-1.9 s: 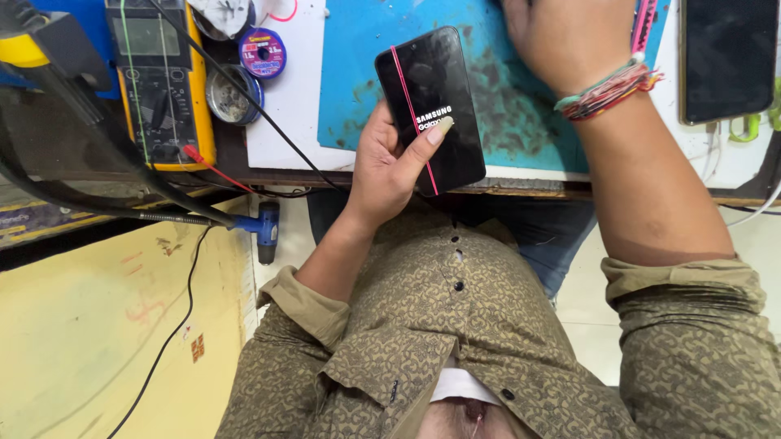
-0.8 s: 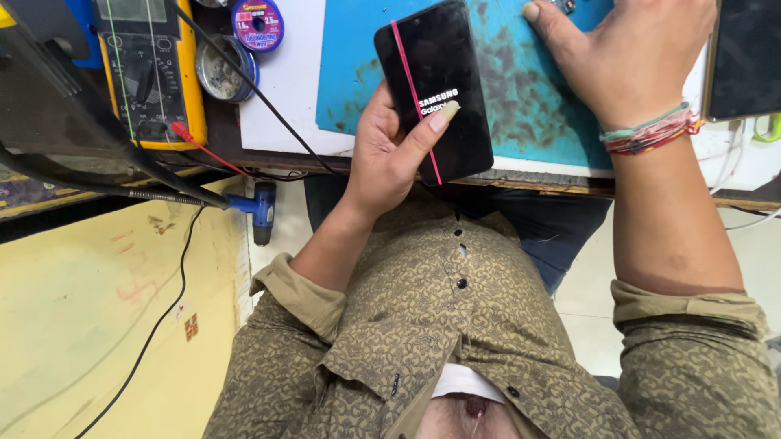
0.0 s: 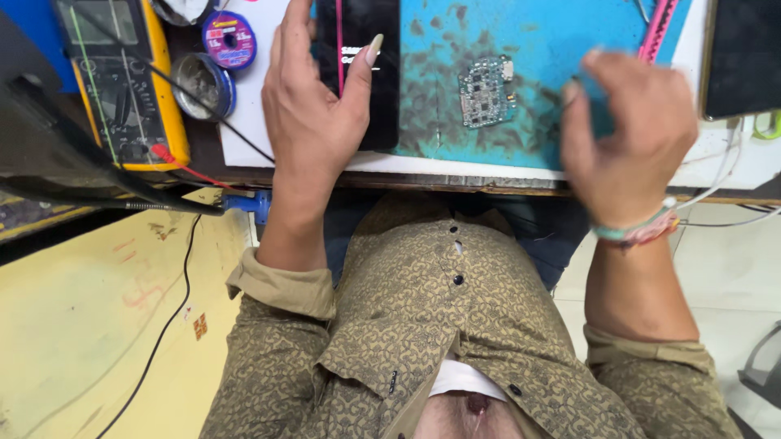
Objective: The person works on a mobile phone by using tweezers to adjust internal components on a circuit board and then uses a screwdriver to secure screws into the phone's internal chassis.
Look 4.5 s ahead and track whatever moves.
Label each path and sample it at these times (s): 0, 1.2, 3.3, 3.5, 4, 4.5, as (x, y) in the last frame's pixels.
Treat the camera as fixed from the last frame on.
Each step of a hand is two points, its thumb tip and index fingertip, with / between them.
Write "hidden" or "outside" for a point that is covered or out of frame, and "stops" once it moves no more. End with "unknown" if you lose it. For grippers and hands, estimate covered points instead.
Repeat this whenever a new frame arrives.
black Samsung phone with pink rubber band: (360, 61) (343, 77) stops
small green circuit board with silver components: (487, 91) (500, 106) (491, 106) stops
metal tweezers: (642, 10) (622, 125) (541, 173) stops
left hand: (368, 51)/outside (476, 147)/(489, 67) (474, 161)/(477, 138) stops
right hand: (576, 101)/(585, 74) (572, 104)/(586, 98) (518, 146)/(528, 143) stops

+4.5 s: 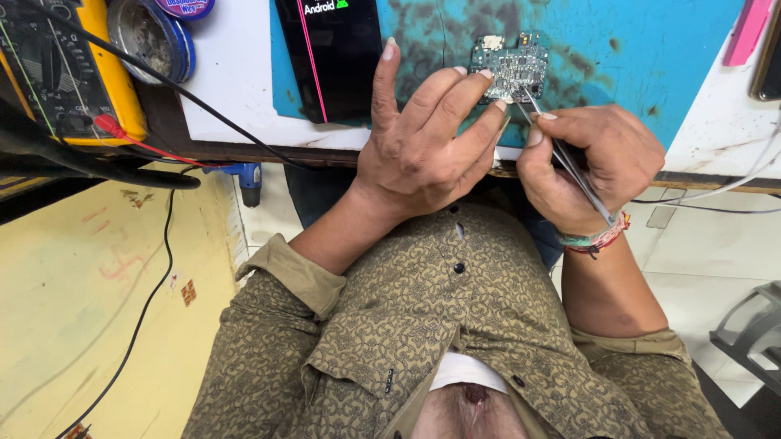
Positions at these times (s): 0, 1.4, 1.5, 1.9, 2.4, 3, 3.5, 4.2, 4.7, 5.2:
metal tweezers: (567, 159) (571, 158) (567, 157) (570, 158) (569, 159) (568, 158) (568, 158) (579, 162) (578, 162) (585, 163)
left hand: (486, 137)/(493, 107) (489, 137)/(494, 108) (492, 136)/(493, 108) (489, 136)/(494, 108) (488, 135)/(494, 107) (487, 137)/(494, 107) (488, 137)/(495, 107) (415, 173)/(427, 144) (440, 180)/(450, 148) (466, 210)/(492, 190)
right hand: (538, 122)/(550, 120) (537, 122)/(550, 119) (537, 122)/(551, 120) (538, 123)/(552, 121) (538, 123)/(550, 121) (542, 121)/(553, 120) (541, 123)/(550, 118) (555, 121)/(567, 120) (556, 126)/(566, 122) (566, 123)/(581, 120)

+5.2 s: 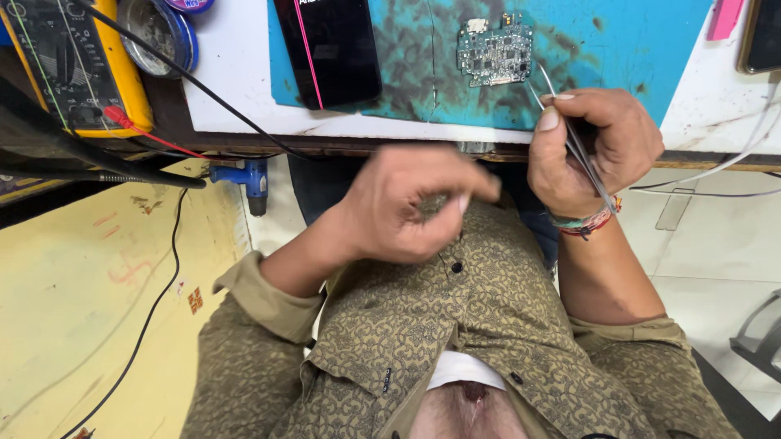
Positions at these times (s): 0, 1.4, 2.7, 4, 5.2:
metal tweezers: (572, 143) (550, 137) (559, 131) stops
left hand: (459, 194)/(484, 174) (475, 127)/(484, 92) stops
right hand: (552, 105)/(565, 101) (527, 101)/(539, 100) (534, 94)/(546, 92) (539, 92)/(551, 89) (541, 95)/(553, 90)

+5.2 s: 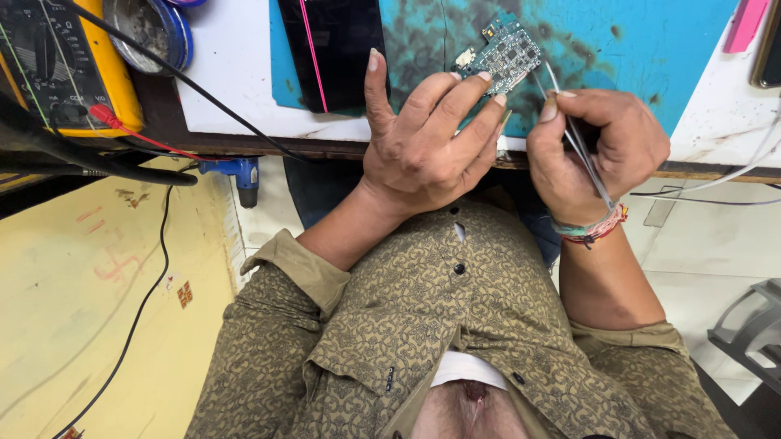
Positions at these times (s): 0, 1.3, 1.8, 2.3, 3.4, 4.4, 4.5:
black Samsung phone with pink rubber band: (333, 29) (333, 29) (333, 29) (333, 29) (333, 29) outside outside
metal tweezers: (576, 140) (573, 148) (587, 149) (569, 184) outside stops
left hand: (488, 130)/(496, 96) (492, 131)/(499, 97) (491, 127)/(496, 92) (494, 135)/(508, 107) (489, 165)/(482, 155) (407, 92)/(265, 9) (402, 89)/outside
right hand: (555, 102)/(568, 98) (546, 109)/(562, 111) (560, 112)/(579, 110) (527, 142)/(540, 147) (538, 107)/(608, 51) (379, 18)/outside (405, 48)/outside

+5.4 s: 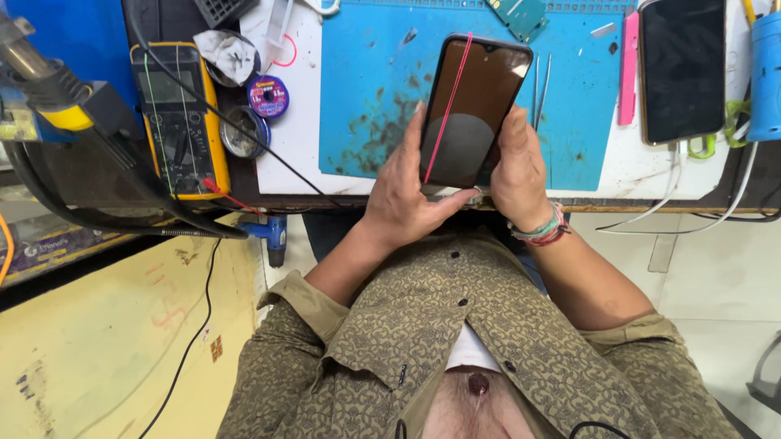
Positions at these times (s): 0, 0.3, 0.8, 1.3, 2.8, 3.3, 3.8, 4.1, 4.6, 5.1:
left hand: (472, 196)/(414, 109) (474, 197)/(424, 97) (478, 197)/(428, 100) (476, 200)/(432, 99) stops
right hand: (522, 117)/(474, 95) (470, 152)/(475, 86) (531, 103)/(499, 130) (555, 142)/(490, 105) (489, 146)/(476, 102) (465, 137)/(470, 109) (486, 155)/(476, 112) (494, 133)/(479, 111) (490, 146)/(479, 113) (493, 132)/(478, 113)

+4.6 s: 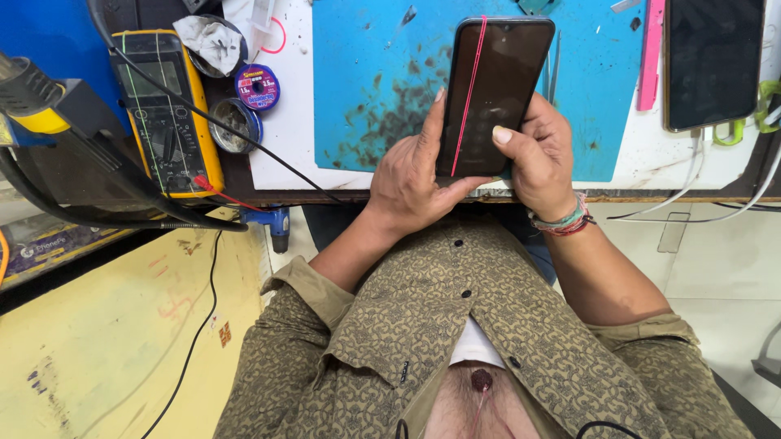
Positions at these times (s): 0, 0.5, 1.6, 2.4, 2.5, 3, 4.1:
left hand: (487, 182)/(436, 89) (485, 184)/(435, 88) (487, 186)/(435, 88) (489, 188)/(437, 91) (489, 188)/(437, 91) (487, 186)/(437, 90) (480, 194)/(438, 114)
right hand: (501, 133)/(488, 95) (504, 117)/(488, 95) (500, 131)/(488, 100) (510, 112)/(489, 95) (509, 112)/(490, 94) (484, 138)/(486, 95) (527, 118)/(504, 83)

